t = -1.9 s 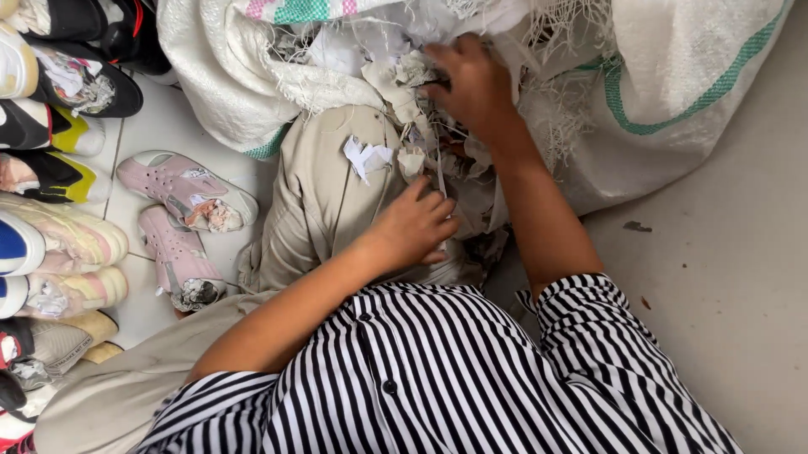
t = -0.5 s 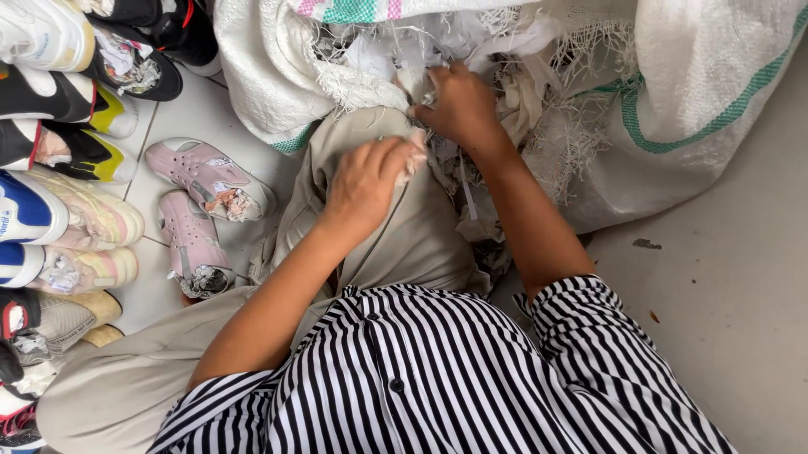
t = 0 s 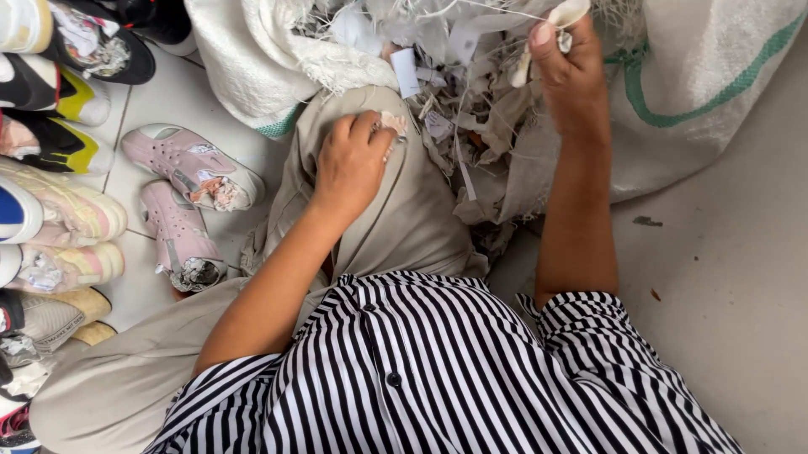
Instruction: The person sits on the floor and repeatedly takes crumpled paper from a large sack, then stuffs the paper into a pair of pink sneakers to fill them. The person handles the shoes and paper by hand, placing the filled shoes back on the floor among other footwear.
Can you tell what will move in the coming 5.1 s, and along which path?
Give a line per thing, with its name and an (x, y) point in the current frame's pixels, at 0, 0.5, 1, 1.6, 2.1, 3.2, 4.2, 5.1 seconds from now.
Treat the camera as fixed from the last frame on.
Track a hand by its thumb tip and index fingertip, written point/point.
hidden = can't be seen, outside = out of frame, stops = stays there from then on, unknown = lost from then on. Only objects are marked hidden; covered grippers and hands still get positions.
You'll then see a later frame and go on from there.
pink sneaker with orange-white stuffing: (192, 168) (192, 168) (192, 168) (192, 168) (192, 168) (192, 168) (192, 159) (211, 164)
wad of cream and white paper scraps: (559, 28) (560, 57) (484, 102) (463, 104) (579, 68) (237, 222) (233, 192) (237, 197)
small bunch of pinkish and white paper scraps: (393, 125) (402, 130) (411, 135) (371, 137) (340, 164) hidden hidden hidden
left hand: (380, 145)/(388, 134) (482, 231)/(455, 206) (408, 152)/(397, 160) (371, 155)/(374, 149) (337, 151)/(341, 159) (208, 280)/(247, 237) (235, 224)/(212, 207) (229, 214)/(232, 208)
right hand: (537, 26)/(535, 37) (516, 66)/(568, 36) (464, 102)/(451, 87) (469, 114)/(468, 88) (580, 66)/(581, 29) (245, 202)/(255, 195) (256, 195)/(239, 173) (262, 208)/(259, 183)

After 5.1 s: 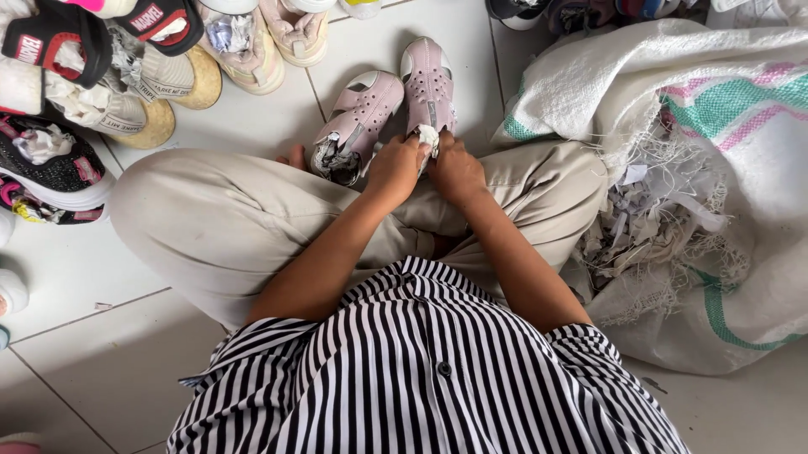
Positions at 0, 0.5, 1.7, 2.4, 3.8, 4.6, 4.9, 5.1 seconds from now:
left hand: (425, 146)/(413, 140) (415, 132)/(401, 122) (415, 134)/(403, 118) (415, 128)/(407, 117) (418, 147)/(414, 160) (420, 148)/(419, 141) (439, 143)/(434, 135) (416, 156)/(430, 134)
right hand: (432, 161)/(444, 142) (446, 147)/(441, 139) (439, 143)/(453, 124) (443, 120)/(453, 114) (413, 125)/(451, 118) (424, 133)/(451, 114) (441, 121)/(448, 112) (444, 122)/(456, 113)

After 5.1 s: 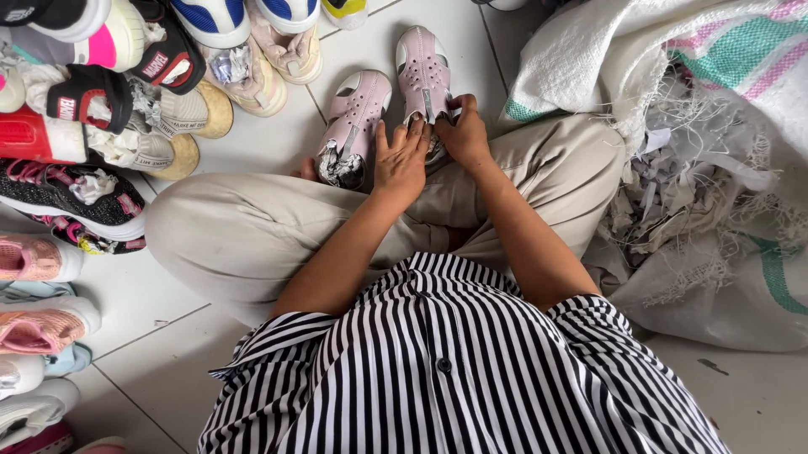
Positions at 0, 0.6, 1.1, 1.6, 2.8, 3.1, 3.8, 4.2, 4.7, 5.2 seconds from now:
crumpled white paper wad: hidden hidden hidden hidden (735, 161) (735, 164) (735, 171) (632, 175) (576, 210) (588, 189)
large white woven sack with green and pink stripes: (702, 161) (702, 161) (702, 161) (702, 161) (728, 177) (746, 175) (721, 174) stops
left hand: (418, 152)/(429, 129) (425, 150)/(428, 121) (417, 150)/(423, 122) (482, 155)/(508, 136) (636, 91)/(642, 82) (653, 99)/(652, 94) (696, 114)/(694, 107) (648, 197)/(639, 149) (562, 228)/(600, 180) (584, 196)/(585, 180)
right hand: (441, 115)/(453, 104) (438, 112)/(453, 99) (433, 107)/(454, 98) (678, 143)/(683, 129) (737, 161)/(734, 169) (767, 160)/(782, 151) (744, 173)/(745, 173) (677, 145)/(674, 132) (663, 136)/(664, 127) outside/(807, 178)

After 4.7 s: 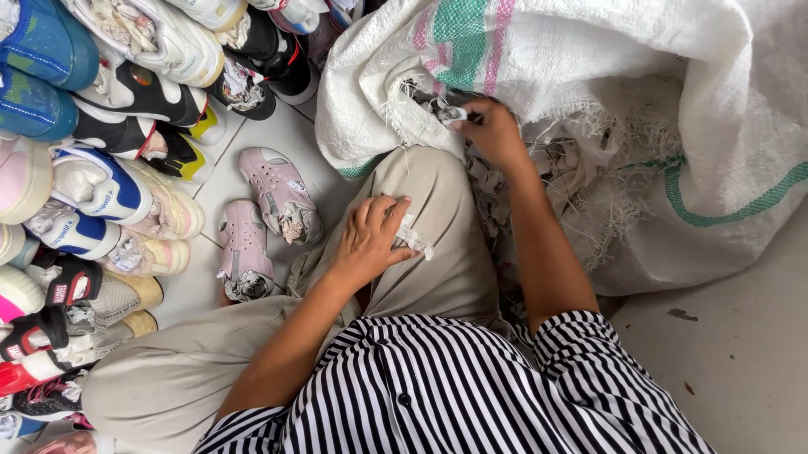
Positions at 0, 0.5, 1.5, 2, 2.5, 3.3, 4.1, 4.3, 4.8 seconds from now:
crumpled white paper wad: (408, 233) (398, 215) (295, 293) (308, 293) (312, 279) (280, 233) (285, 229) stops
left hand: (413, 252)/(406, 200) (393, 224)/(394, 207) (302, 288)/(297, 269) (279, 283)/(298, 262) (272, 275)/(291, 255) (274, 243)/(270, 228) (290, 229)/(284, 225) (283, 231)/(276, 227) (288, 240)/(273, 235)
right hand: (453, 129)/(455, 119) (551, 126)/(546, 116) (285, 298)/(288, 286) (312, 302)/(304, 272) (319, 275)/(311, 272) (285, 243)/(278, 238) (286, 213)/(281, 179) (285, 213)/(279, 179) (312, 213)/(305, 193)

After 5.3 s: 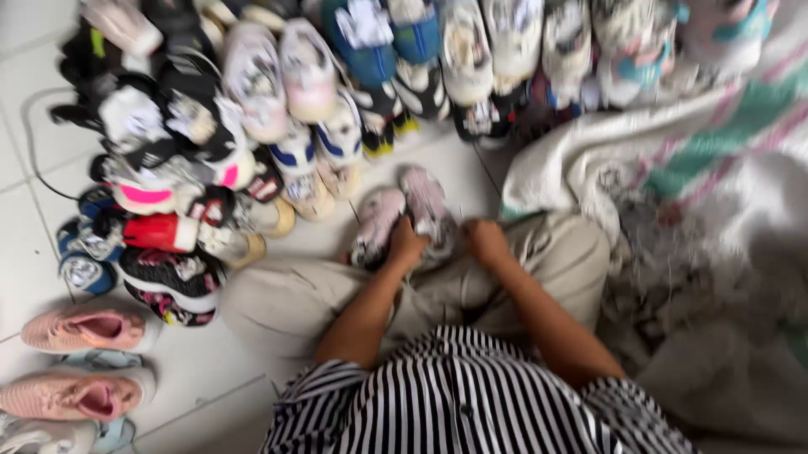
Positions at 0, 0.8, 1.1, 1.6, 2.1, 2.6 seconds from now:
left hand: (426, 235)/(412, 221) (430, 233)/(407, 218) (430, 235)/(411, 224) (424, 229)/(406, 219) (389, 254)/(368, 222) (389, 239)/(375, 230)
right hand: (466, 233)/(465, 234) (475, 218)/(468, 209) (447, 224)/(446, 208) (441, 230)/(446, 208) (436, 236)/(450, 221) (450, 221)/(465, 200)

